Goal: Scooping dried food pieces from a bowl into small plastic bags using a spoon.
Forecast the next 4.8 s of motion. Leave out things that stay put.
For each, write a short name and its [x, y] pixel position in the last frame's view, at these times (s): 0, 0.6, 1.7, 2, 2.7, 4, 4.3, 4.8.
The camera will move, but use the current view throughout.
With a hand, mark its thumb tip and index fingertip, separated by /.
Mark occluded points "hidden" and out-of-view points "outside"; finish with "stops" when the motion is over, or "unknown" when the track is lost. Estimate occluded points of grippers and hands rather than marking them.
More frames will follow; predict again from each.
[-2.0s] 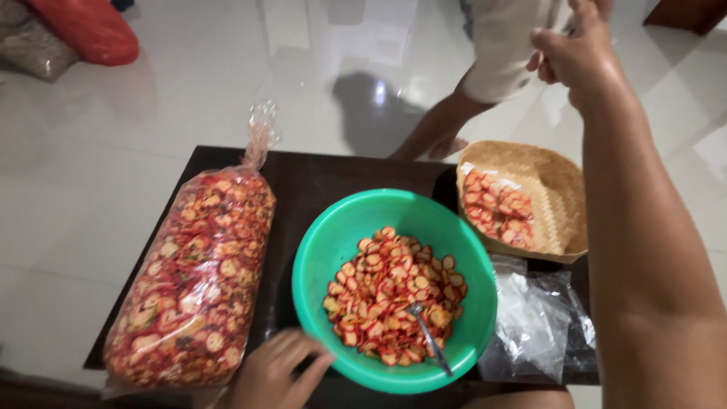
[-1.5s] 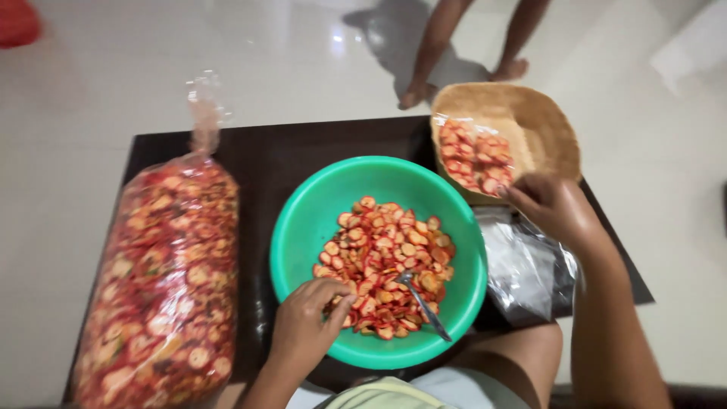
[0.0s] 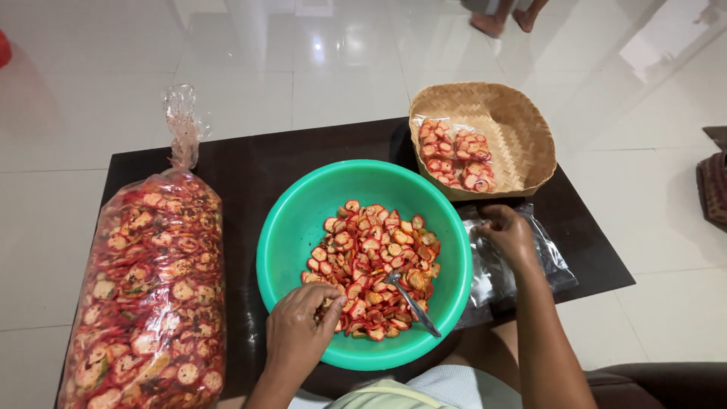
small clear plastic bag: [500, 244] [512, 189] [372, 264] [364, 269] [359, 255] [353, 259] [333, 218] [307, 241]
left hand: [338, 303]/[333, 298] [340, 299]/[335, 295] [357, 270]/[368, 241] [352, 276]/[363, 251] [344, 269]/[352, 241] [279, 245]/[296, 228] [318, 270]/[334, 234] [321, 236]/[321, 224]
right hand: [476, 229]/[483, 213] [537, 208]/[540, 199] [367, 251]/[387, 225] [360, 241]/[369, 235] [370, 241]/[376, 222] [411, 215]/[404, 212] [402, 219]/[406, 210] [384, 254]/[393, 242]

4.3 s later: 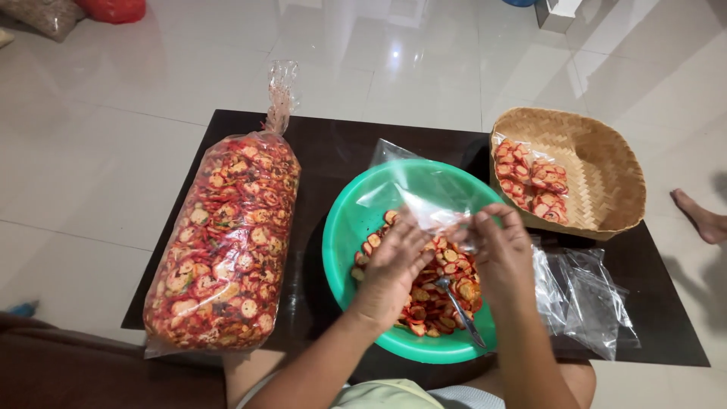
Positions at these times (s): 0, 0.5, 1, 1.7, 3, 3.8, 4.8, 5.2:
small clear plastic bag: [418, 199] [390, 213] [386, 206] [384, 213] [394, 193] [395, 227] [381, 225] [385, 227]
left hand: [400, 239]/[413, 215] [403, 213]/[402, 204] [401, 217]/[407, 209] [394, 211]/[401, 215] [416, 232]/[411, 220] [397, 233]/[400, 198] [352, 198]/[384, 201] [358, 204]/[369, 198]
right hand: [481, 217]/[487, 209] [460, 244]/[472, 234] [419, 286]/[428, 246] [423, 296]/[427, 256] [408, 296]/[418, 246] [386, 336]/[391, 263] [457, 318]/[464, 289] [423, 296]/[436, 260]

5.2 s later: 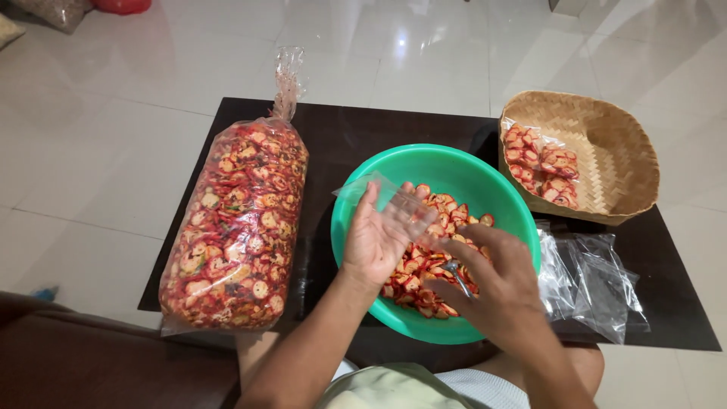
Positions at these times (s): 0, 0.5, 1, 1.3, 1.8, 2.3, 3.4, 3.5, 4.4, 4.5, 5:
metal spoon: [461, 282] [465, 277] [468, 274] [494, 253] [480, 212] [472, 224] [503, 228] [490, 234] [474, 219] stops
small clear plastic bag: [395, 211] [387, 219] [373, 220] [370, 220] [373, 221] [369, 220] [371, 215] [373, 214] [438, 237] [439, 232] [441, 229]
left hand: [368, 189]/[379, 182] [366, 190]/[376, 188] [339, 187]/[350, 186] [336, 188]/[350, 183] [343, 191]/[357, 186] [337, 191]/[351, 185] [340, 191]/[360, 184] [342, 191]/[364, 180] [400, 239]/[417, 213] [399, 236]/[414, 213] [398, 233]/[410, 210]
right hand: [433, 279]/[447, 242] [424, 293]/[422, 274] [480, 295]/[477, 278] [526, 257]/[512, 256] [502, 213]/[500, 212] [494, 225]/[492, 221] [538, 240]/[531, 224] [523, 246]/[514, 230] [508, 225]/[499, 211] [507, 217]/[505, 209] [516, 221]/[520, 211]

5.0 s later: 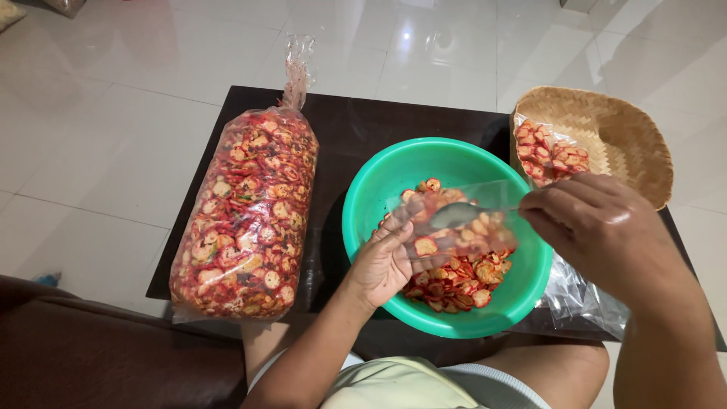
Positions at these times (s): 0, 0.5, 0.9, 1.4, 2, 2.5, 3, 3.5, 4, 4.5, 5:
metal spoon: [488, 210] [568, 180] [515, 202] [504, 214] [491, 216] [519, 219] [508, 228] [499, 238] [552, 212] [530, 204] [524, 207]
small clear plastic bag: [450, 223] [404, 204] [406, 198] [413, 201] [404, 197] [403, 198] [403, 201] [404, 201] [414, 212] [433, 218] [431, 219]
left hand: [407, 226]/[419, 203] [361, 214]/[367, 193] [357, 216]/[362, 196] [363, 215]/[369, 195] [360, 212]/[365, 193] [358, 215]/[363, 196] [359, 217]/[364, 198] [360, 217]/[365, 199] [367, 219]/[374, 201] [383, 225]/[393, 205] [379, 226]/[389, 206]
right hand: [529, 216]/[534, 205] [602, 200]/[603, 180] [533, 201]/[536, 202] [519, 217]/[526, 216] [512, 224]/[515, 216] [550, 224]/[551, 222] [533, 234]/[532, 225] [523, 242]/[522, 237] [590, 221]/[584, 213] [564, 209]/[563, 197] [557, 207]/[553, 207]

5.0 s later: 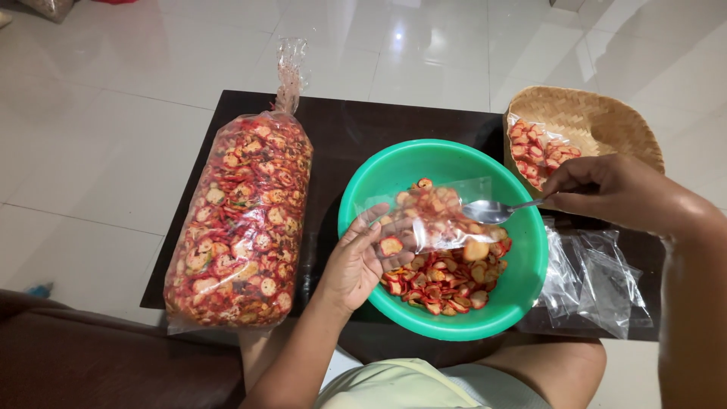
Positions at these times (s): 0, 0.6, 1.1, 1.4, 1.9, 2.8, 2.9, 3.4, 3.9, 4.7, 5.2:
metal spoon: [520, 206] [529, 208] [497, 198] [494, 202] [490, 205] [487, 209] [491, 210] [544, 195] [527, 199] [478, 197] [474, 197]
small clear plastic bag: [427, 219] [393, 195] [402, 201] [401, 202] [403, 203] [390, 196] [394, 197] [400, 198] [417, 211] [431, 214] [432, 217]
left hand: [376, 228]/[385, 207] [348, 215]/[352, 194] [354, 219]/[360, 199] [355, 217]/[362, 199] [355, 218]/[362, 199] [346, 212]/[350, 194] [348, 215]/[353, 196] [355, 215]/[360, 196] [371, 221]/[379, 202] [392, 231]/[410, 201] [396, 230]/[409, 201]
right hand: [553, 205]/[549, 205] [558, 214]/[557, 204] [518, 195]/[522, 202] [507, 200]/[518, 204] [503, 200]/[513, 203] [503, 217]/[504, 208] [507, 214]/[508, 209] [580, 200]/[577, 198] [550, 202]/[553, 190] [511, 197]/[505, 189] [510, 198]/[504, 187]

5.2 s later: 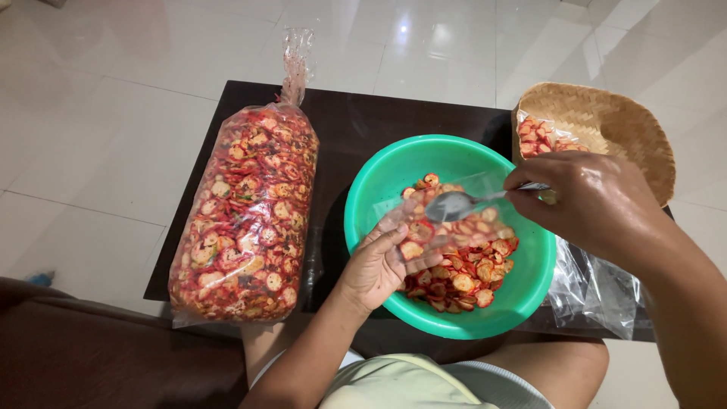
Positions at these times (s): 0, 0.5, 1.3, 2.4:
metal spoon: [486, 199] [551, 184] [501, 249] [498, 238]
small clear plastic bag: [441, 218] [424, 212] [427, 191] [417, 189]
left hand: [404, 231]/[418, 201] [384, 227]/[392, 200] [386, 212]/[390, 187] [387, 205]/[389, 183]
right hand: [523, 201]/[517, 189] [583, 197]/[588, 179] [537, 263]/[527, 249] [513, 221]/[505, 228]

